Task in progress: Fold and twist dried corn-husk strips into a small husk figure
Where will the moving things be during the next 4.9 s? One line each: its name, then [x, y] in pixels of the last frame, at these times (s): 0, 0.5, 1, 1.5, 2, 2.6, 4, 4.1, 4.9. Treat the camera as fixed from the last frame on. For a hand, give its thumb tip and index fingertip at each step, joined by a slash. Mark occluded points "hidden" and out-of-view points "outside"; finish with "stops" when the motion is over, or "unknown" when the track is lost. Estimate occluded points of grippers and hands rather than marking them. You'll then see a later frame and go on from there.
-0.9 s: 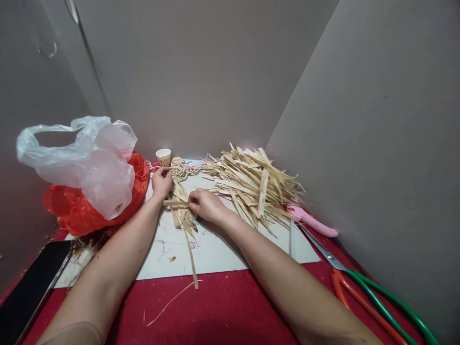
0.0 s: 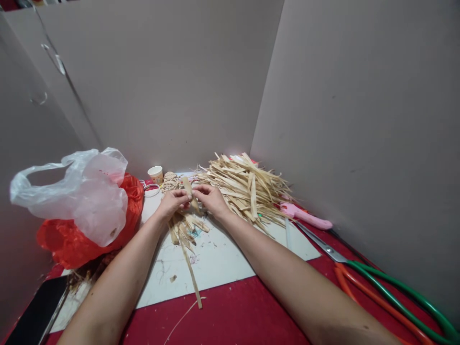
short pale corn husk: [189, 191] [191, 196] [211, 179] [211, 162] [244, 146] hidden hidden hidden hidden
left hand: [194, 198]/[189, 199] [193, 197]/[188, 198] [177, 186]/[173, 188] [181, 185]/[177, 185] [165, 185]/[165, 184] [165, 189]/[165, 185] [188, 195]/[192, 187] [188, 192]/[192, 189] [190, 192]/[188, 194]
right hand: [192, 192]/[193, 192] [191, 196]/[195, 199] [210, 185]/[210, 187] [210, 170]/[214, 171] [245, 155]/[244, 153] [189, 211]/[189, 214] [191, 192]/[190, 186] [189, 190]/[190, 189] [192, 193]/[194, 198]

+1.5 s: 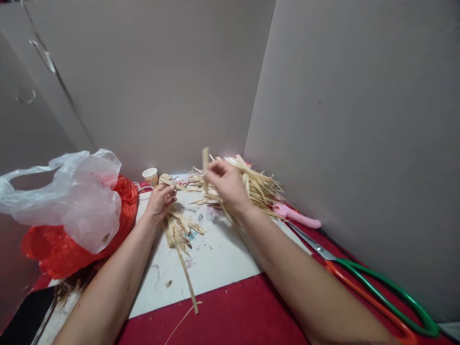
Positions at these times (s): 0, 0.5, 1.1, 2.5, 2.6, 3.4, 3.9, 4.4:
short pale corn husk: [206, 165] [237, 149] hidden hidden hidden hidden hidden hidden
tan corn husk strip: hidden hidden hidden [186, 195] [186, 194] [185, 194] [227, 161] [184, 187]
left hand: [176, 187]/[172, 188] [160, 188]/[160, 187] [159, 192]/[160, 188] [182, 197]/[187, 190] [183, 195]/[186, 192] [185, 194]/[183, 197] [163, 184]/[160, 189] [181, 188]/[178, 188]
right hand: [204, 172]/[209, 174] [238, 158]/[237, 156] [184, 214]/[184, 217] [186, 194]/[185, 189] [184, 192]/[185, 192] [187, 196]/[189, 201] [229, 157]/[228, 163] [185, 192]/[189, 193]

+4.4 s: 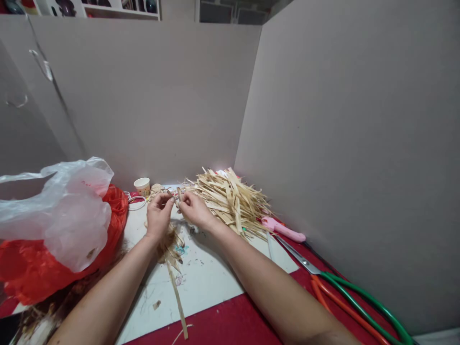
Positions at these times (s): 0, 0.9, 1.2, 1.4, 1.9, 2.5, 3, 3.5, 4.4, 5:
tan corn husk strip: [178, 197] [193, 189] hidden hidden hidden hidden hidden hidden hidden hidden
narrow pale corn husk: hidden hidden [162, 226] [165, 227] [171, 197] [162, 214] [152, 200] [169, 195] [172, 214] [169, 235]
left hand: [175, 199]/[172, 198] [139, 197]/[137, 194] [143, 200]/[140, 195] [145, 200]/[144, 194] [169, 202]/[166, 192] [156, 194]/[154, 198] [147, 193]/[144, 197] [164, 193]/[160, 197] [178, 205]/[175, 210] [180, 216]/[181, 219]
right hand: [179, 203]/[183, 204] [193, 193]/[191, 193] [172, 232]/[175, 235] [170, 228]/[176, 231] [178, 205]/[181, 209] [162, 229]/[167, 230] [164, 238]/[177, 244] [181, 196]/[180, 202] [176, 202]/[180, 203] [184, 211]/[185, 218]

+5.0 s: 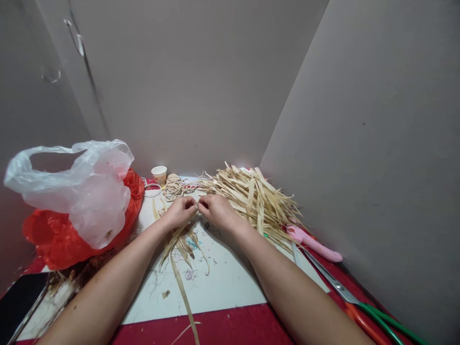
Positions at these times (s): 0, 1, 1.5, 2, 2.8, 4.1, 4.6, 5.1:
narrow pale corn husk: [183, 226] [186, 217] [198, 200] [188, 215] [200, 211] [206, 184] [250, 160] hidden
left hand: [195, 209]/[197, 212] [204, 205]/[195, 211] [205, 201]/[203, 205] [206, 199]/[197, 208] [204, 199]/[199, 200] [201, 192]/[194, 191] [171, 183]/[171, 184] [166, 184]/[171, 188]
right hand: [200, 205]/[201, 212] [202, 200]/[203, 206] [214, 190]/[212, 196] [202, 195]/[204, 202] [198, 204]/[202, 207] [207, 187]/[209, 191] [251, 161]/[252, 155] [184, 219]/[185, 222]

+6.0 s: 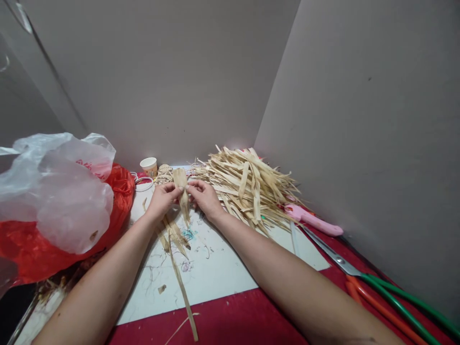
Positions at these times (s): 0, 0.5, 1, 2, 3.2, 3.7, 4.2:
wide tapered corn husk: [182, 191] [185, 188] [167, 185] [189, 192] [258, 106] hidden hidden
left hand: [187, 188]/[184, 193] [190, 190]/[184, 194] [168, 175]/[164, 177] [190, 189]/[185, 192] [164, 181]/[164, 180] [156, 183]/[157, 181] [161, 188]/[162, 186]
right hand: [185, 187]/[187, 188] [189, 189]/[191, 191] [229, 160]/[231, 160] [190, 190]/[194, 193] [250, 112]/[255, 126] [176, 257]/[171, 261] [176, 286]/[169, 294]

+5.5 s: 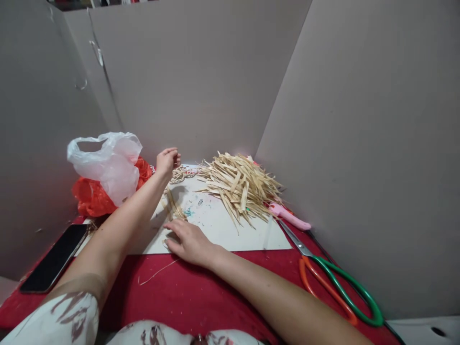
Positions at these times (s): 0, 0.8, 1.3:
left hand: [179, 152]/[177, 150] [182, 109]/[186, 112] [183, 98]/[182, 99]
right hand: [168, 243]/[162, 230] [167, 231]/[161, 221] [142, 235]/[126, 241]

